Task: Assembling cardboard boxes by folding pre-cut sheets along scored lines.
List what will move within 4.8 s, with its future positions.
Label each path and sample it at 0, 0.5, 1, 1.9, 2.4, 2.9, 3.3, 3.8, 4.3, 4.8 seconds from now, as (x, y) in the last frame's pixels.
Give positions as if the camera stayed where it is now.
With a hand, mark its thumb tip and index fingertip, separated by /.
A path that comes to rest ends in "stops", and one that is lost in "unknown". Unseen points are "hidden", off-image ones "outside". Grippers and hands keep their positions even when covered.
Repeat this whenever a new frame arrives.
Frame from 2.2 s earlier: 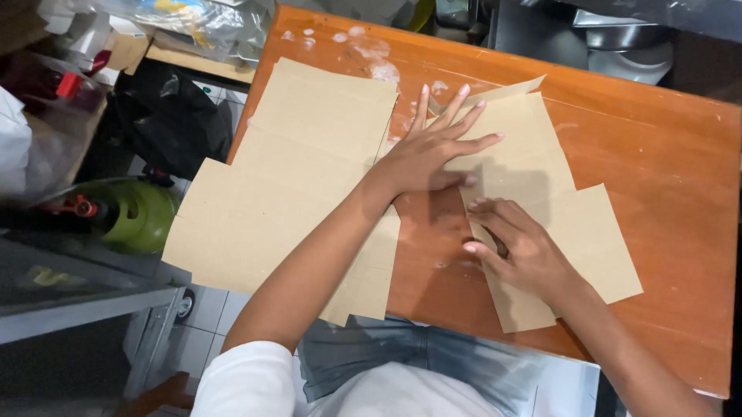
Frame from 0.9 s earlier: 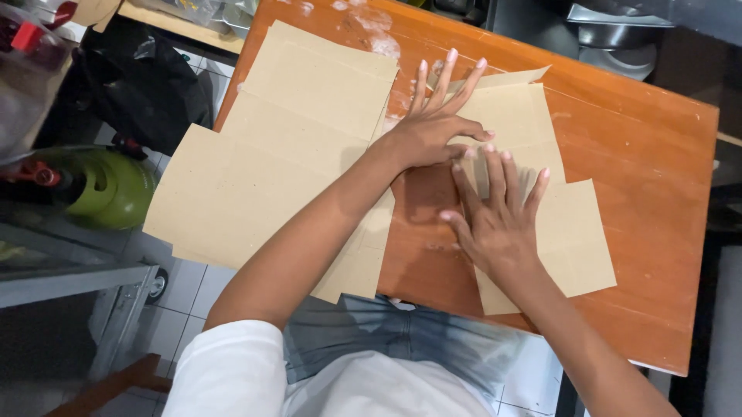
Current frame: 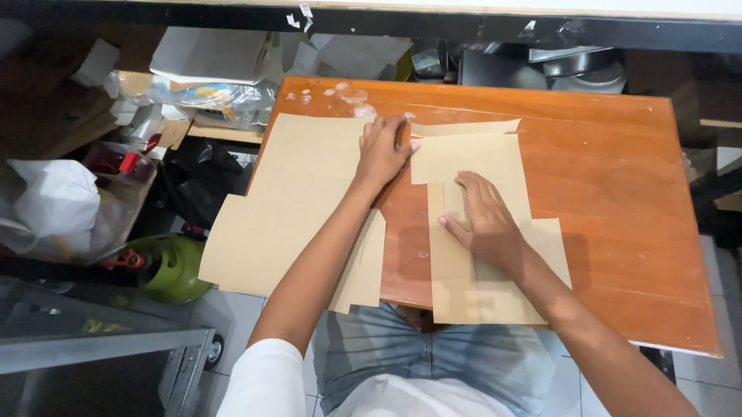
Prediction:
left hand: (414, 148)/(407, 121) (423, 132)/(417, 131) (414, 155)/(411, 147) (438, 152)/(439, 143) (435, 144)/(440, 114) (432, 145)/(442, 114) (431, 142)/(441, 115) (427, 134)/(421, 135) (443, 116)/(433, 114) (430, 127)/(439, 111)
right hand: (444, 220)/(455, 179) (430, 205)/(432, 161) (423, 204)/(429, 160) (431, 209)/(431, 188) (417, 183)/(426, 165) (407, 186)/(427, 173) (412, 188)/(428, 170) (428, 200)/(430, 175) (426, 197)/(430, 172) (423, 193)/(426, 171)

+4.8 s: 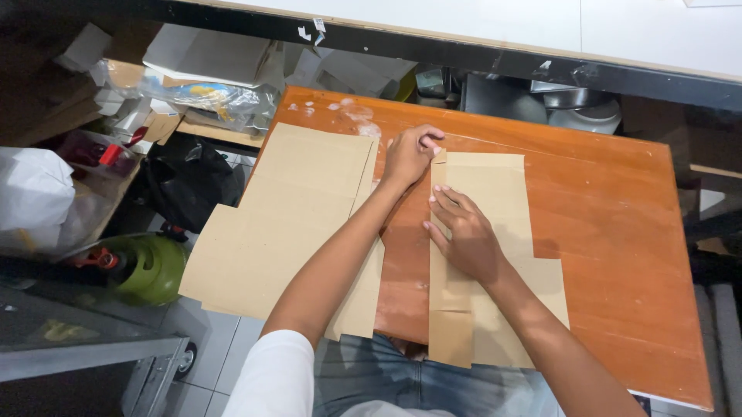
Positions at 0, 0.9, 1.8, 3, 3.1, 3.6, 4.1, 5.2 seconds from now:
left hand: (433, 152)/(444, 137) (433, 150)/(431, 124) (434, 153)/(436, 128) (459, 172)/(459, 141) (459, 172)/(459, 142) (463, 176)/(464, 146) (487, 186)/(493, 162) (484, 184)/(492, 160)
right hand: (424, 222)/(428, 199) (426, 185)/(435, 160) (471, 163)/(468, 152) (510, 154)/(524, 132) (506, 154)/(514, 132) (483, 186)/(498, 148) (501, 167)/(499, 142) (484, 180)/(501, 156)

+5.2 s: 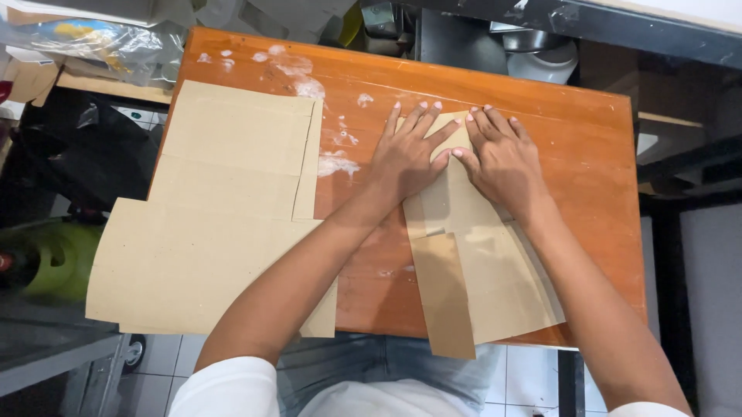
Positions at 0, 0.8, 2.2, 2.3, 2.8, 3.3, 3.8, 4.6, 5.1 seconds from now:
left hand: (451, 155)/(459, 125) (450, 156)/(459, 130) (450, 151)/(468, 119) (452, 150)/(469, 137) (451, 154)/(458, 138) (452, 152)/(458, 141) (453, 155)/(457, 144) (450, 152)/(456, 140) (457, 173)/(477, 157)
right hand: (451, 150)/(468, 119) (486, 168)/(498, 141) (470, 166)/(466, 143) (464, 170)/(460, 151) (471, 157)/(469, 121) (467, 169)/(465, 151) (478, 183)/(468, 171) (487, 216)/(509, 184) (484, 210)/(503, 190)

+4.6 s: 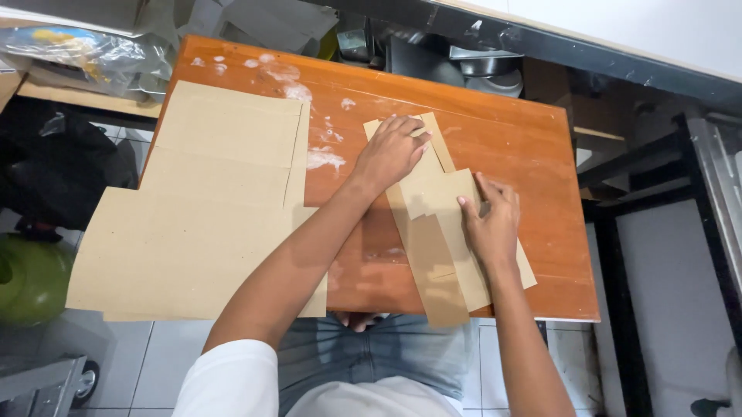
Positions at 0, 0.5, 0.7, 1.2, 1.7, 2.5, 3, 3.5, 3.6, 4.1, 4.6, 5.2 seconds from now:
pre-cut brown cardboard box sheet: (436, 211) (439, 211) (436, 211) (439, 212) (432, 207) (428, 212) (426, 211) (426, 212) (425, 213) (429, 211) (425, 221) (411, 211)
left hand: (425, 148)/(430, 138) (432, 164)/(449, 150) (435, 165)/(436, 160) (435, 163)/(452, 156) (441, 152)/(440, 151) (439, 172)/(430, 166) (439, 170)/(428, 168) (436, 173)/(430, 168) (435, 172)/(429, 168) (440, 174)/(442, 163) (467, 226)/(478, 201) (446, 194)/(466, 188)
right hand: (460, 201)/(476, 173) (456, 199)/(471, 182) (453, 196)/(474, 159) (459, 202)/(473, 173) (459, 190)/(475, 174) (464, 209)/(448, 188) (458, 214)/(449, 186) (439, 209)/(450, 184) (440, 199)/(449, 179) (475, 242)/(510, 216) (472, 240)/(508, 219) (442, 244)/(442, 234)

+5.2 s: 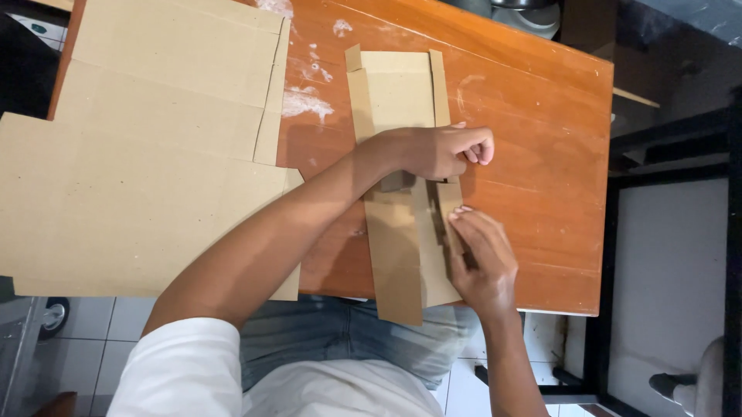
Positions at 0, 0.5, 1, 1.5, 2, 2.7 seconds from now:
left hand: (457, 166)/(482, 160) (444, 192)/(474, 157) (440, 190)/(476, 159) (434, 185)/(477, 158) (437, 191)/(481, 157) (473, 234)/(476, 160)
right hand: (444, 231)/(447, 219) (446, 241)/(440, 221) (433, 232)/(454, 186) (462, 286)/(458, 244) (452, 244)/(454, 209) (472, 274)/(533, 237)

